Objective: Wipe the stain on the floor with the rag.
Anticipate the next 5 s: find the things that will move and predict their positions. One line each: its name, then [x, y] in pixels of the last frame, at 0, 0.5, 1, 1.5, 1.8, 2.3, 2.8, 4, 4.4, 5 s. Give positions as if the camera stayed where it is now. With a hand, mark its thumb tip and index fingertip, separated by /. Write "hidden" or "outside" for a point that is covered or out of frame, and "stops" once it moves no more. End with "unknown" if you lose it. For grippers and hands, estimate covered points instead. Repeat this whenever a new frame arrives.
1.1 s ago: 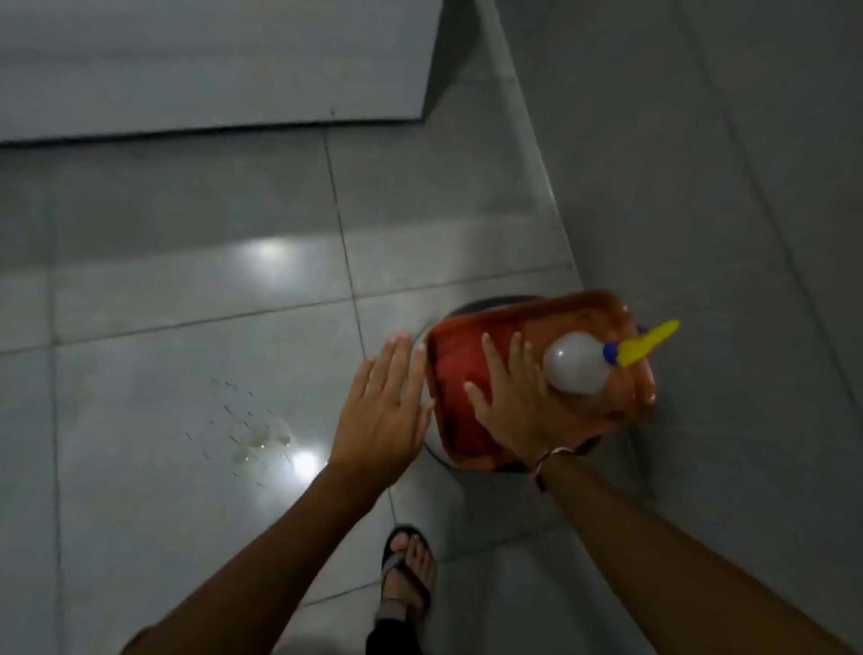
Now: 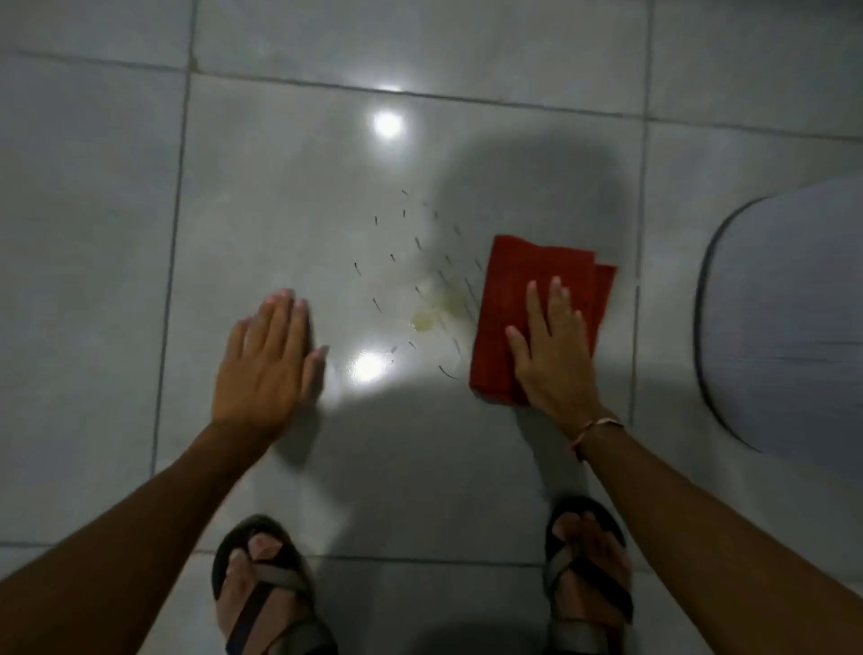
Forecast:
red cleaning rag: [539, 321] [407, 304] [446, 267] [538, 280] [376, 270] [438, 217] [490, 232] [445, 233] [505, 299] [514, 289]
left hand: [318, 350]/[293, 298] [293, 353]/[275, 307] [297, 349]/[279, 303] [285, 348]/[264, 303] [278, 343]/[259, 299] [286, 346]/[265, 301] [286, 348]/[265, 301] [283, 346]/[264, 299] [289, 348]/[266, 298] [289, 350]/[263, 299]
right hand: [512, 326]/[540, 280] [373, 338]/[379, 277] [396, 271]/[419, 210] [500, 279]/[515, 228] [330, 286]/[333, 225] [385, 220]/[413, 165] [439, 233]/[474, 179] [387, 250]/[406, 190] [468, 327]/[461, 264] [466, 297]/[483, 238]

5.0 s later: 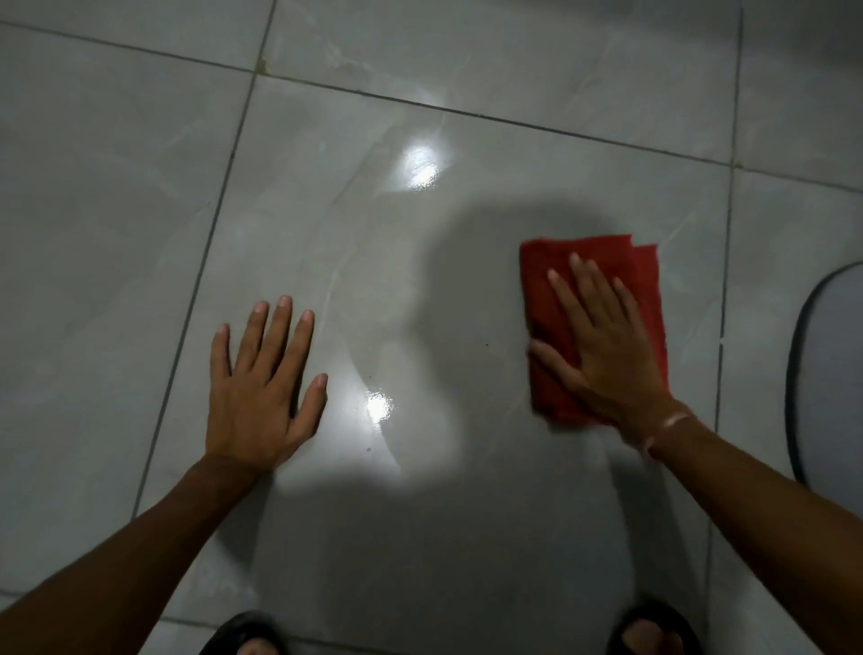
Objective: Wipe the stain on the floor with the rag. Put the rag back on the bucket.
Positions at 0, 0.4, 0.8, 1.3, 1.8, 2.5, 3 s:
red cleaning rag: [593, 331] [499, 439] [523, 263] [546, 265] [611, 321] [708, 529] hidden
left hand: [317, 375]/[297, 311] [318, 374]/[297, 310] [316, 371]/[296, 308] [316, 373]/[296, 310] [318, 373]/[297, 309] [527, 509]/[441, 393] outside
right hand: [534, 335]/[557, 269] [453, 489]/[444, 407] [451, 268]/[493, 204] [483, 280]/[506, 211] [547, 333]/[569, 263] [760, 501]/[681, 430] unknown

